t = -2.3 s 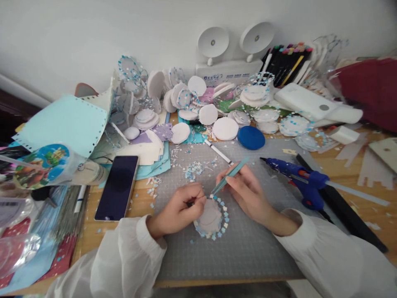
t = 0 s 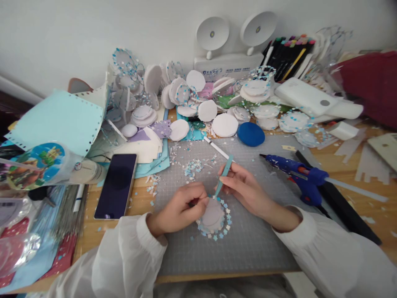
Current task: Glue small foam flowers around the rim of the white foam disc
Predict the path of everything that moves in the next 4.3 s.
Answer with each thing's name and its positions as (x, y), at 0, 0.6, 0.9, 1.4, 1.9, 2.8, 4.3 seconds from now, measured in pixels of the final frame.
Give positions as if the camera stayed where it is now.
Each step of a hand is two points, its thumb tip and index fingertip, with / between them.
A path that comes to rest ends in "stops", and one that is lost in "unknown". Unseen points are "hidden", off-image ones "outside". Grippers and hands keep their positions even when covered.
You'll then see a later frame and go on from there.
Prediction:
teal tweezers: (224, 175) (226, 172) (235, 162) (227, 175) (225, 177) stops
white foam disc with flower rim: (214, 218) (215, 219) (216, 225) (212, 207) (216, 215) (217, 224) (217, 224)
left hand: (208, 200)/(199, 210) (208, 200)/(197, 211) (213, 210)/(201, 219) (212, 201)/(210, 198) (213, 203)/(214, 196) (205, 191)/(198, 193) (204, 190)/(199, 192)
right hand: (220, 178)/(219, 175) (225, 172)/(224, 171) (232, 165)/(232, 161) (231, 172)/(228, 173) (229, 173)/(227, 175) (227, 178)/(224, 178) (228, 174)/(224, 175)

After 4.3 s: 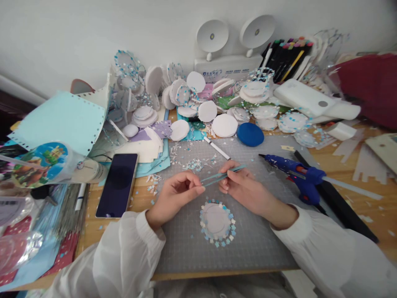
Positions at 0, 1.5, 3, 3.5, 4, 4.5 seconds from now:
teal tweezers: (223, 175) (247, 165) (238, 174) (243, 170) (243, 180) (243, 183)
left hand: (204, 189)/(199, 190) (183, 169)/(189, 188) (190, 183)/(186, 206) (191, 184)/(186, 205) (212, 200)/(212, 193) (208, 196)/(209, 197)
right hand: (228, 173)/(224, 174) (233, 166)/(237, 168) (227, 176)/(228, 178) (231, 170)/(234, 174) (237, 180)/(239, 182) (236, 184)/(239, 185)

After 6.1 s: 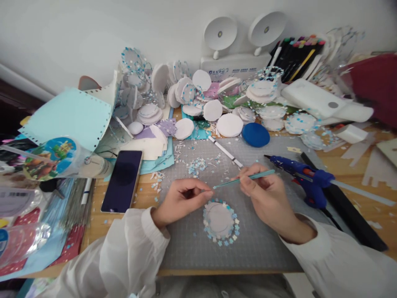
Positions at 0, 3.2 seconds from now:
teal tweezers: (246, 179) (178, 204)
left hand: (212, 194)/(212, 197) (195, 184)/(188, 196)
right hand: (240, 178)/(241, 181) (343, 221)/(354, 283)

